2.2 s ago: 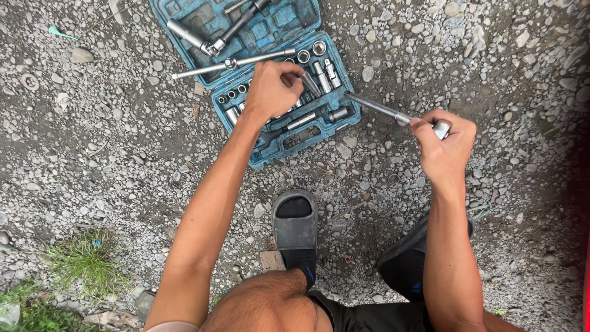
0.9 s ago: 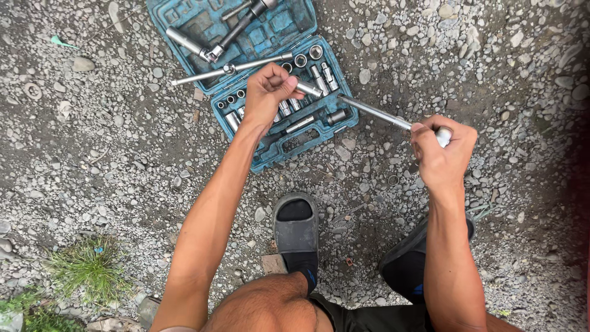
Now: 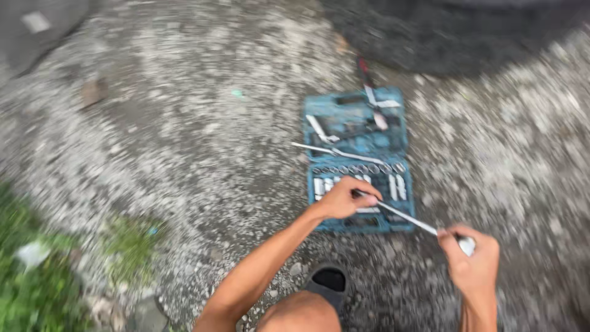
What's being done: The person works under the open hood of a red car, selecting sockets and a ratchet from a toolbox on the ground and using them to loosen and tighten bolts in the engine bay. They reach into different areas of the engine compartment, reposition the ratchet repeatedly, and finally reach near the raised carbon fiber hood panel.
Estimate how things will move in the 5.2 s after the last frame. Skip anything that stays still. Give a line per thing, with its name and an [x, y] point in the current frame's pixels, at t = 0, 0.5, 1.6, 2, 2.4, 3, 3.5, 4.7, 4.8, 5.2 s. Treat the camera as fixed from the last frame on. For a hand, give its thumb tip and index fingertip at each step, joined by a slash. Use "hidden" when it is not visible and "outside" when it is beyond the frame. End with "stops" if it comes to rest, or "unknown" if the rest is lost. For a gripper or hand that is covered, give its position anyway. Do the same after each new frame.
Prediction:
chrome ratchet with extension bar: [441, 234] [421, 182] hidden hidden outside hidden hidden hidden hidden hidden
chrome deep socket: [367, 197] [337, 175] hidden hidden outside hidden hidden hidden hidden hidden
left hand: [373, 202]/[379, 199] [346, 176]/[348, 170] unknown
right hand: [446, 232]/[446, 235] [409, 175]/[410, 176] unknown

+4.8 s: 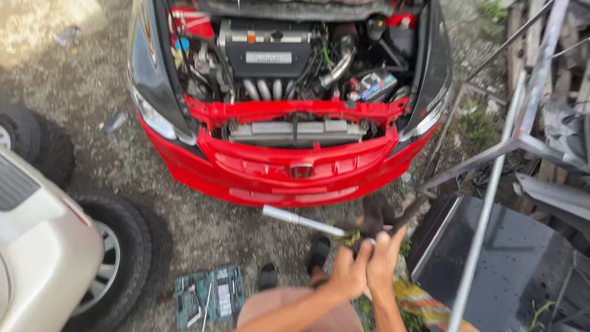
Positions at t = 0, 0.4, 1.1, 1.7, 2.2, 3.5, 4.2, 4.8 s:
chrome ratchet with extension bar: [343, 233] [380, 185] [438, 175] [458, 204] [543, 238] [468, 127] [534, 127] [531, 108]
chrome deep socket: [279, 214] [320, 154] [385, 137] [451, 165] [497, 184] hidden hidden [567, 94]
black work glove with yellow-green cuff: [373, 226] [399, 175] [409, 160] [427, 172] [493, 140] [544, 131] [535, 131] [548, 163]
left hand: [366, 239]/[369, 225] [400, 187]/[400, 185] [409, 166]/[406, 156] [430, 181]/[425, 170] [496, 147]/[487, 148] [497, 121]/[480, 134] [546, 123]/[529, 135] [529, 103]/[516, 119]
right hand: [381, 232]/[387, 213] [404, 181]/[394, 170] [442, 168]/[434, 180] [464, 198]/[456, 209] [547, 235]/[538, 241] [532, 132]/[532, 140] [544, 125]/[538, 135] [564, 140]/[553, 154]

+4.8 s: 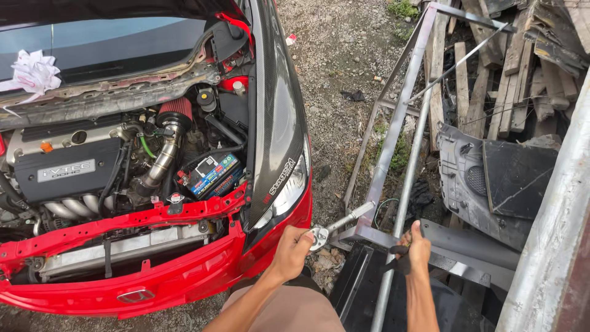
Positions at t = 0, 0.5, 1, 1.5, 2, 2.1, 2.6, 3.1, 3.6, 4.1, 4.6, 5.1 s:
chrome ratchet with extension bar: [321, 235] [315, 239] [329, 261] [314, 251] [312, 263] [311, 264] [381, 271] outside [417, 299] [417, 290] outside outside
chrome deep socket: [362, 210] [364, 213] [365, 224] [366, 234] [359, 248] [356, 250] [385, 268] [407, 281] [382, 267] [354, 252] [409, 292] [393, 303]
black work glove with yellow-green cuff: [402, 256] [404, 242] [354, 247] [416, 235] [361, 229] [362, 228] [385, 233] [386, 229] [372, 272] [347, 233] [364, 218] [374, 222]
left hand: [312, 234]/[308, 251] [307, 238]/[304, 254] [331, 255]/[320, 266] [308, 250]/[302, 257] [306, 260]/[295, 269] [305, 261]/[293, 270] [381, 246]/[374, 252] [385, 237]/[381, 228] [382, 286]/[382, 266] [352, 226]/[351, 236] [360, 213]/[366, 213] [373, 240]/[380, 217]
right hand: [419, 221]/[411, 239] [407, 223]/[398, 228] [342, 243]/[342, 244] [410, 227]/[413, 222] [352, 231]/[379, 217] [353, 233]/[379, 215] [395, 278]/[377, 287] outside [425, 291]/[418, 306] [413, 284]/[414, 296] outside outside

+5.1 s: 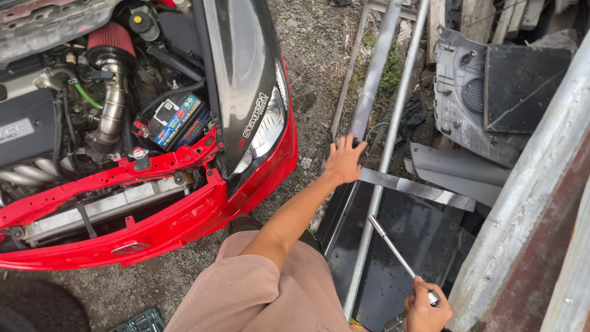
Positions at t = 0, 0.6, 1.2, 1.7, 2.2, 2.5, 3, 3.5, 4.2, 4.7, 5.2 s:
chrome ratchet with extension bar: [421, 284] [412, 225] [270, 151] [158, 122] [102, 34] outside outside outside [78, 25] [85, 17] [93, 9]
chrome deep socket: [377, 226] [359, 180] [228, 140] hidden hidden hidden hidden hidden hidden hidden hidden
black work glove with yellow-green cuff: [358, 150] [348, 156] [337, 160] [337, 160] hidden hidden hidden hidden hidden hidden hidden
left hand: [358, 168]/[365, 143] [347, 179]/[356, 140] [238, 143]/[237, 133] [157, 106]/[150, 90] [115, 35]/[88, 35] outside outside outside outside outside outside
right hand: [418, 279]/[414, 288] [407, 220]/[406, 229] [249, 157]/[262, 153] [140, 103]/[143, 115] [99, 7]/[76, 23] outside [143, 57]/[138, 54] [155, 74]/[152, 73] outside/[90, 7] outside outside

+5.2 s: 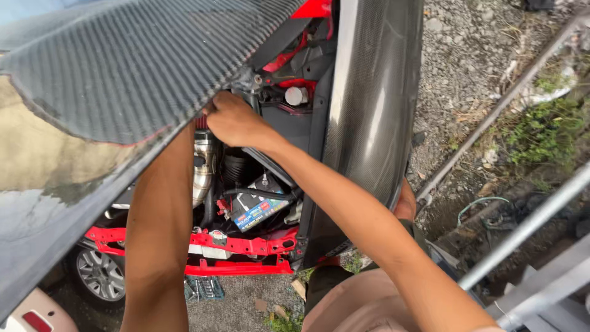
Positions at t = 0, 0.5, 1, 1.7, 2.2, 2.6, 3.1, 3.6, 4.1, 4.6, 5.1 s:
chrome ratchet with extension bar: [194, 102] [204, 98] [266, 53] [237, 85] [218, 105] [256, 74] [259, 75] hidden hidden hidden [258, 110]
left hand: [228, 61]/[224, 52] [218, 48]/[212, 39] [218, 46]/[212, 36] [225, 72]/[220, 61] [245, 88]/[240, 75] unknown
right hand: [194, 86]/[196, 95] [195, 86]/[191, 104] [261, 56]/[254, 51] [232, 88]/[227, 84] [222, 114]/[211, 99] [256, 80]/[250, 72] [253, 81]/[253, 94] [225, 110]/[211, 95] [287, 68]/[299, 62] [223, 109]/[212, 104] [241, 95]/[234, 95]

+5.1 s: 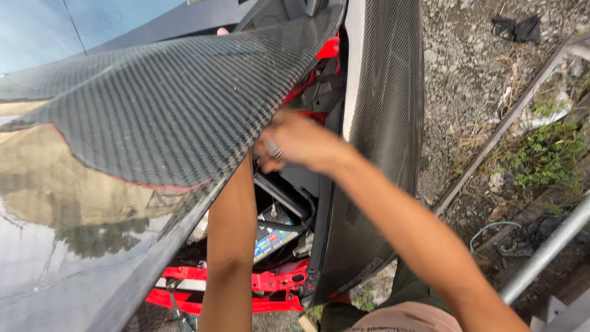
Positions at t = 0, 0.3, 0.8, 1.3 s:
chrome ratchet with extension bar: [270, 146] [263, 151] [249, 161] [233, 126]
right hand: [253, 132]/[246, 132] [238, 152]/[226, 142] [238, 138]/[230, 142] [223, 105]/[209, 92]

